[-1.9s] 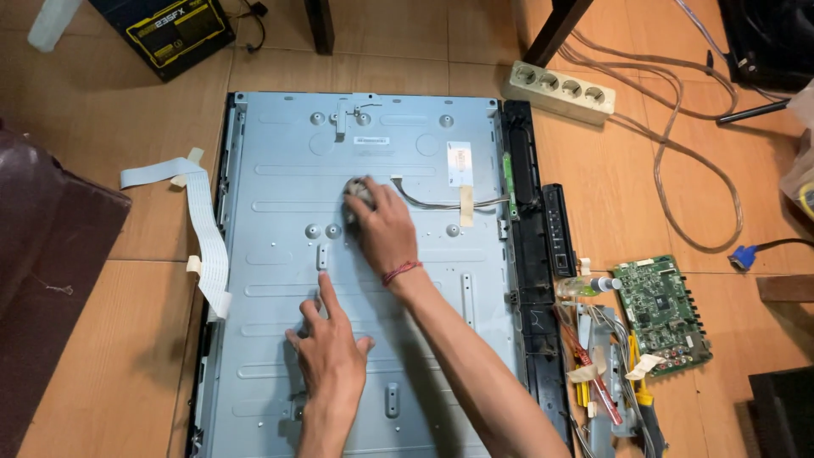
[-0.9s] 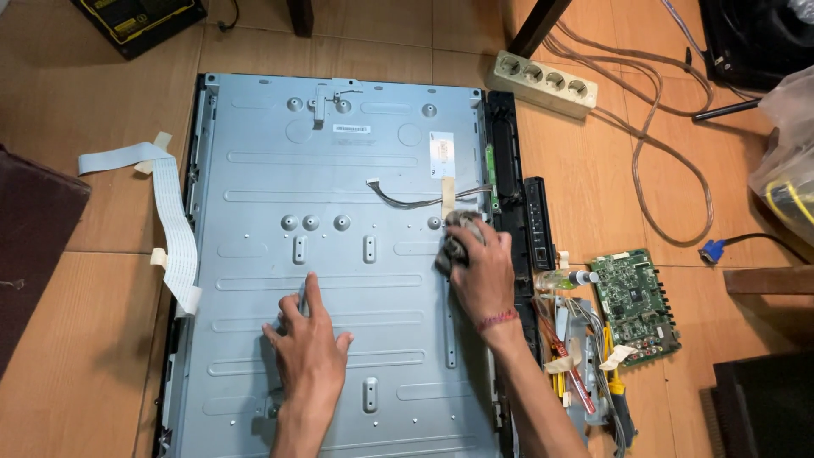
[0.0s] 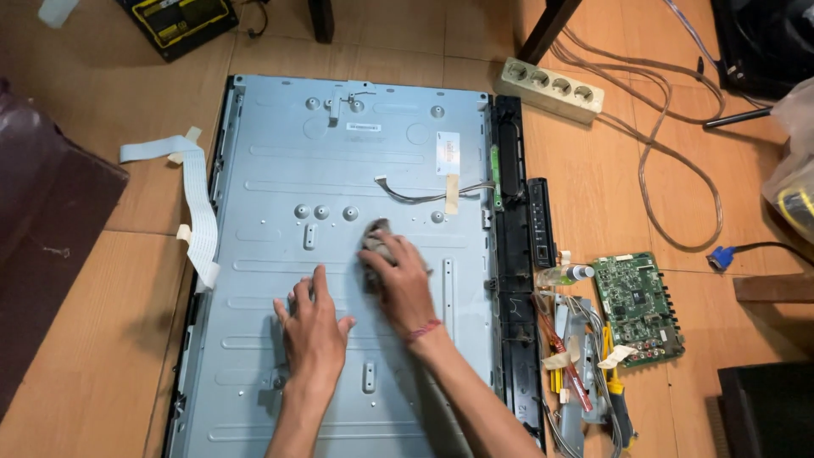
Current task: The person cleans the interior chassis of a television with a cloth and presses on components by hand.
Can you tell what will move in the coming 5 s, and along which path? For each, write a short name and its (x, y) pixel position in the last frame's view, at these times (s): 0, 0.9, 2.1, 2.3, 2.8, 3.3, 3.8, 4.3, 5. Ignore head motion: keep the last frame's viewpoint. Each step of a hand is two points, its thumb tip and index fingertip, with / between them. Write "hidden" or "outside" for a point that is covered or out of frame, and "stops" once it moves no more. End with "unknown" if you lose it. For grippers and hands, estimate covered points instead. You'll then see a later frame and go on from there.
grey cleaning cloth: (374, 248) (403, 219) (462, 326) (466, 249) (471, 357) (472, 314) (451, 308) (388, 246) (410, 165)
left hand: (352, 323)/(319, 269) (345, 321)/(322, 270) (415, 429)/(413, 378) (415, 421)/(406, 371) (409, 421)/(402, 371) (403, 427)/(405, 379) (385, 408)/(392, 372) (366, 337)/(362, 303) (387, 339)/(368, 264)
right hand: (390, 272)/(362, 251) (411, 241)/(395, 216) (476, 352)/(454, 320) (460, 277)/(458, 239) (470, 378)/(476, 336) (474, 337)/(483, 306) (460, 319)/(458, 284) (407, 271)/(382, 235) (405, 180)/(401, 150)

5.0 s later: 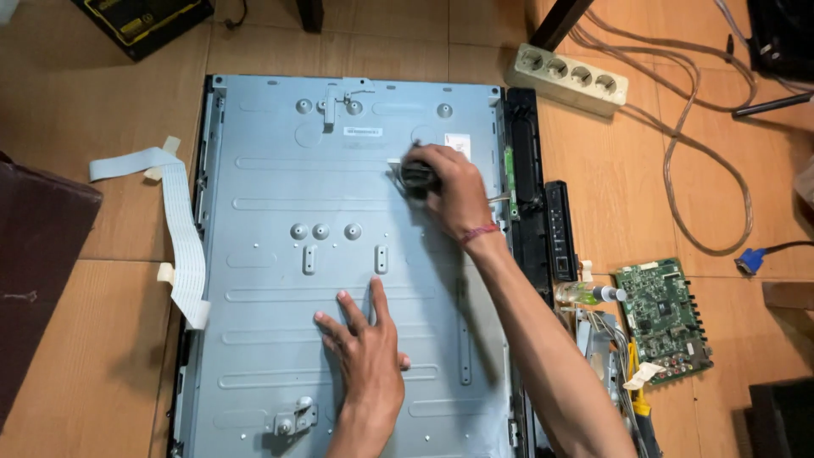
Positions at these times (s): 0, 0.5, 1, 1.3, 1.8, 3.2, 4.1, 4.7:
grey cleaning cloth: (417, 174) (398, 167) (460, 138) (461, 159) (477, 109) (327, 151) (336, 112) (314, 97)
left hand: (398, 361)/(374, 284) (386, 363)/(376, 286) (395, 368)/(377, 287) (397, 376)/(381, 278) (402, 373)/(384, 279) (364, 314)/(380, 291) (379, 318)/(389, 297) (374, 309)/(374, 283)
right hand: (412, 190)/(407, 158) (409, 185)/(388, 166) (468, 162)/(455, 123) (481, 191)/(461, 146) (481, 129)/(481, 89) (351, 171)/(317, 135) (353, 125)/(334, 99) (330, 117)/(309, 79)

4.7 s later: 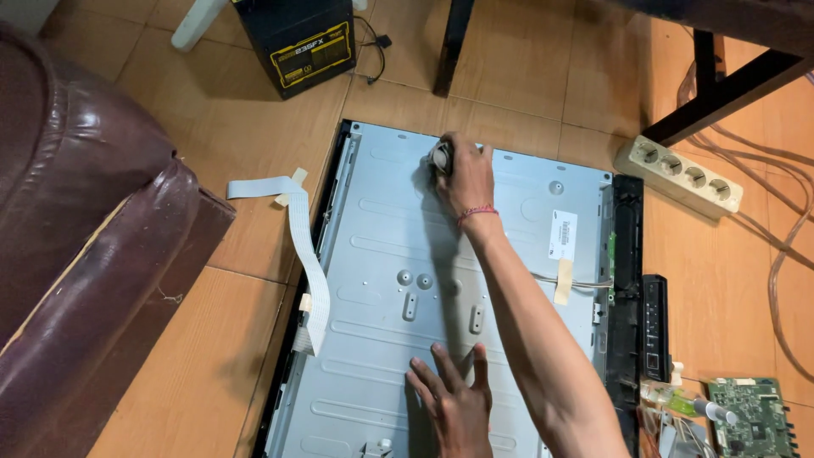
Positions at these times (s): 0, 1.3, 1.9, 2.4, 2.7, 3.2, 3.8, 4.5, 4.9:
grey cleaning cloth: (441, 158) (475, 181) (410, 242) (514, 195) (577, 200) (618, 211) (598, 242) (532, 425) (566, 358)
left hand: (466, 369)/(480, 347) (462, 375)/(477, 353) (475, 385)/(469, 349) (477, 415)/(472, 352) (473, 416)/(474, 349) (469, 417)/(466, 352) (463, 404)/(464, 354) outside/(439, 456) outside
right hand: (451, 176)/(443, 143) (488, 213)/(471, 174) (417, 257)/(400, 244) (532, 222)/(510, 186) (586, 228)/(582, 186) (614, 224)/(621, 196) (596, 236)/(599, 240) (539, 455)/(529, 414) (554, 373)/(571, 344)

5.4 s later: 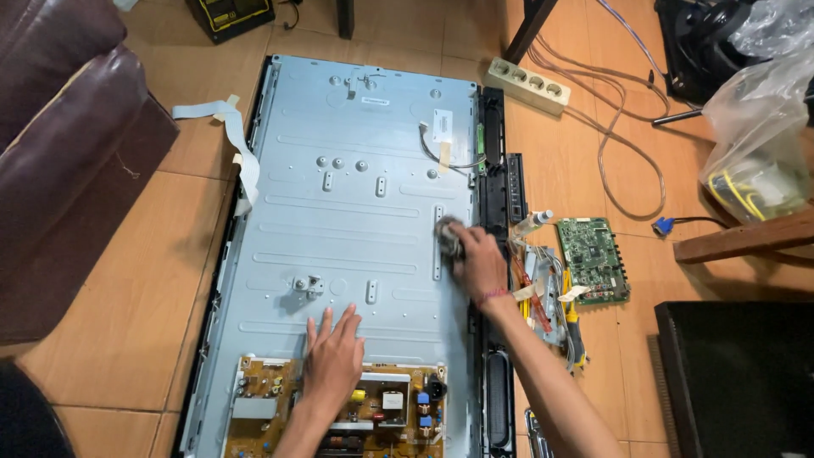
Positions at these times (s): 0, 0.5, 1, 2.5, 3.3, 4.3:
grey cleaning cloth: (449, 238) (447, 322) (437, 308) (210, 375) (285, 329) (408, 334)
left hand: (364, 340)/(361, 316) (350, 337)/(357, 321) (311, 347)/(312, 326) (143, 406)/(154, 392) (212, 399)/(209, 377) (337, 369)/(340, 349)
right hand: (454, 257)/(451, 228) (455, 348)/(451, 313) (457, 331)/(433, 311) (241, 376)/(225, 397) (304, 355)/(285, 351) (392, 362)/(393, 339)

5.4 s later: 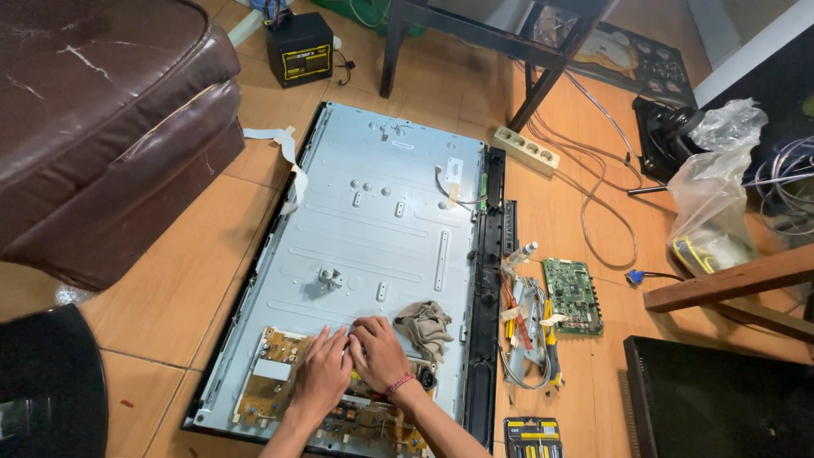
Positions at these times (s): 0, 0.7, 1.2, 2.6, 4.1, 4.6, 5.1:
left hand: (348, 353)/(349, 337) (347, 353)/(348, 337) (346, 345)/(350, 345) (338, 324)/(339, 299) stops
right hand: (352, 338)/(350, 337) (353, 335)/(352, 341) (353, 331)/(353, 333) (356, 303)/(365, 285) stops

